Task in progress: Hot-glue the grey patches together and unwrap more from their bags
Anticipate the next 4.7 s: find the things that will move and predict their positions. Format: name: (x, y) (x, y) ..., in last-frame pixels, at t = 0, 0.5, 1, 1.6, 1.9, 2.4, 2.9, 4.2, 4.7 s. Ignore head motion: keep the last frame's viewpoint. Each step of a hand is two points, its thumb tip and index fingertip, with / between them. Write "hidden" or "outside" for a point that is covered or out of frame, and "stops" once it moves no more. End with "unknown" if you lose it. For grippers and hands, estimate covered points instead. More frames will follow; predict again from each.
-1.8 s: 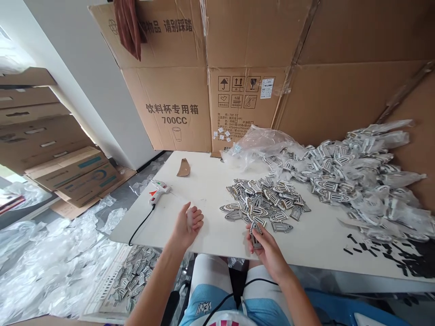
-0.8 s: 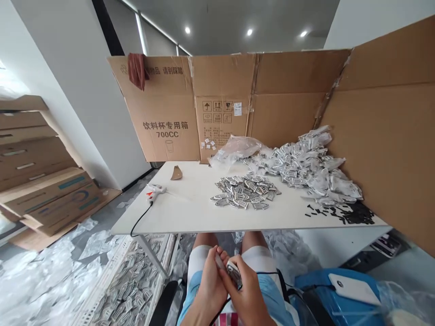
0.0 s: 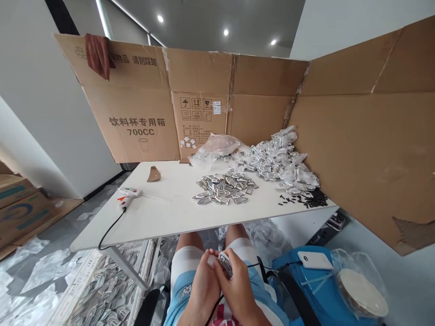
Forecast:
grey pointed patch: (226, 264) (225, 251) (231, 251) (232, 253) (234, 250) (239, 251) (239, 253) (244, 251) (239, 253)
small translucent plastic piece: (211, 260) (214, 248) (220, 246) (219, 245) (220, 243) (218, 249) (218, 248) (215, 250) (214, 251)
left hand: (214, 251)/(212, 254) (210, 237)/(214, 242) (219, 241)/(223, 236) (227, 243)/(225, 243) (224, 235)/(223, 238) (230, 241)/(229, 247) (226, 238)/(225, 244) (222, 235)/(220, 243) unknown
right hand: (216, 261)/(217, 265) (213, 253)/(216, 247) (217, 246)/(218, 248) (220, 248)/(221, 256) (226, 247)/(224, 251) (229, 245)/(228, 253) (228, 247)/(226, 253) (234, 244)/(233, 251) (232, 246)/(232, 254)

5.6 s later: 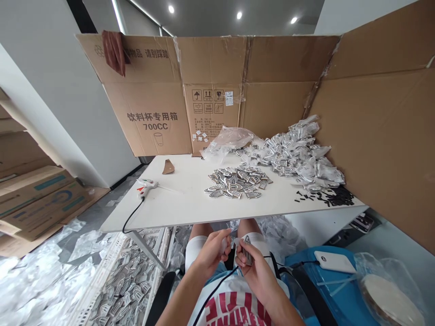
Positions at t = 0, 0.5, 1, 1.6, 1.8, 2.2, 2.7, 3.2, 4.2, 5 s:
grey pointed patch: (246, 249) (246, 249) (246, 252) (246, 244) (246, 244) (244, 243) (244, 242) (240, 243) (179, 213) (168, 213)
small translucent plastic piece: (224, 244) (225, 241) (224, 241) (227, 244) (227, 244) (227, 244) (227, 242) hidden hidden (186, 222)
left hand: (234, 228)/(229, 242) (245, 241)/(242, 240) (241, 240)/(238, 245) (243, 243)/(243, 251) (242, 243)/(242, 249) (239, 240)/(238, 247) (241, 240)/(238, 244) (224, 222)/(223, 233) (181, 216)/(176, 216) (189, 211)/(189, 214)
right hand: (242, 240)/(242, 248) (243, 241)/(242, 247) (243, 239)/(239, 245) (254, 235)/(243, 235) (254, 235)/(243, 234) (253, 235)/(243, 233) (254, 234)/(245, 233) (252, 235)/(244, 235) (243, 240)/(236, 234) (255, 199)/(260, 193)

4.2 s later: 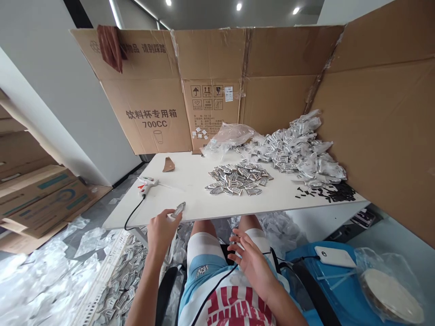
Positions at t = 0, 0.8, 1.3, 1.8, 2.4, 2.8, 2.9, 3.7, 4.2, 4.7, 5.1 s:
grey pointed patch: (179, 210) (169, 210) stops
grey pointed patch: (254, 192) (254, 192) (257, 193) (254, 211) (245, 222) (242, 229) (242, 230) (238, 235) stops
small translucent plastic piece: hidden (186, 218) (202, 223) hidden hidden hidden hidden hidden hidden hidden hidden
left hand: (182, 213)/(177, 213) (189, 208)/(189, 211) (203, 213)/(205, 214) (197, 213)/(196, 209) (198, 222)/(195, 210) (196, 222)/(197, 212) (196, 222)/(198, 216) (197, 219)/(201, 221) (199, 217)/(203, 219) (200, 217)/(202, 219) (202, 220)/(203, 220)
right hand: (243, 236)/(236, 230) (255, 195)/(260, 189) (253, 195)/(261, 194) (255, 211)/(261, 215) (248, 223)/(254, 226) (244, 228)/(249, 233) (242, 229)/(247, 234) (237, 233)/(243, 239) stops

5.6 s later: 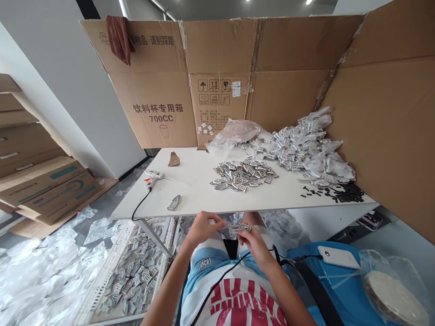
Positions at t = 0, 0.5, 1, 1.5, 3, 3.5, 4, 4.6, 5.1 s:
grey pointed patch: (240, 228) (238, 227) (231, 230) (232, 229) (234, 226) (227, 216) (191, 200) stops
grey pointed patch: hidden hidden hidden hidden hidden hidden (242, 188) (242, 190) (243, 201)
left hand: (226, 221)/(223, 227) (229, 222)/(224, 230) (229, 227)/(224, 233) (230, 228)/(225, 233) (229, 223)/(222, 231) (224, 217)/(220, 224) (192, 204)/(188, 214) (205, 205)/(203, 213) (216, 209)/(220, 214)
right hand: (238, 230)/(243, 234) (237, 228)/(237, 226) (232, 234)/(229, 227) (232, 233)/(229, 225) (238, 226)/(233, 220) (239, 225)/(234, 218) (237, 225)/(232, 221) (242, 192)/(240, 187) (248, 198)/(248, 204)

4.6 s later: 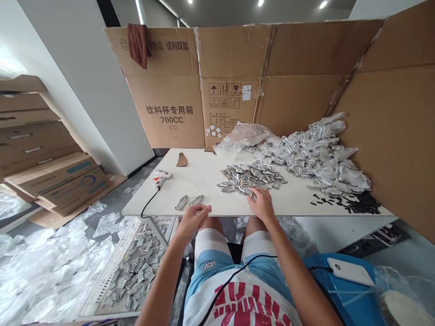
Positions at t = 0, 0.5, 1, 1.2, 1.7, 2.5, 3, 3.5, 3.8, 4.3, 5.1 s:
grey pointed patch: (249, 193) (251, 204) (232, 218) (232, 218) (233, 217) (235, 214) (233, 214) (232, 217) (231, 215) (214, 204) (204, 201)
left hand: (213, 205)/(210, 214) (223, 210)/(226, 216) (228, 213)/(227, 217) (226, 212)/(228, 215) (234, 221)/(237, 228) (232, 216)/(230, 218) (233, 217)/(229, 221) (226, 211)/(224, 217) (228, 226)/(230, 219) (213, 212)/(217, 212) (221, 210)/(217, 213)
right hand: (249, 195)/(247, 190) (256, 201)/(255, 207) (239, 217)/(238, 220) (239, 218)/(238, 220) (240, 220)/(239, 219) (237, 225)/(239, 220) (235, 225)/(237, 220) (236, 224)/(236, 221) (236, 221)/(236, 220) (236, 212)/(234, 214) (247, 201)/(246, 202)

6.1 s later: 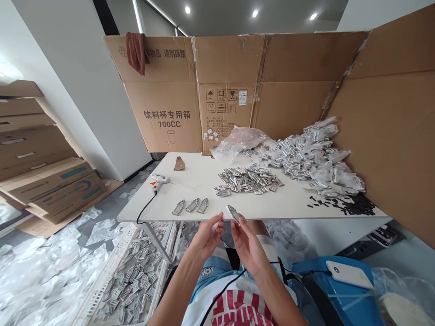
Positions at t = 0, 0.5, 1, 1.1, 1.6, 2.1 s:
left hand: (224, 214)/(222, 215) (227, 214)/(226, 216) (227, 221)/(232, 218) (229, 222)/(233, 219) (234, 224)/(240, 223) (234, 226)/(242, 224)
right hand: (240, 220)/(239, 215) (235, 226)/(239, 220) (235, 228)/(239, 221) (235, 229)/(239, 221) (239, 228)/(242, 221) (239, 228)/(242, 222)

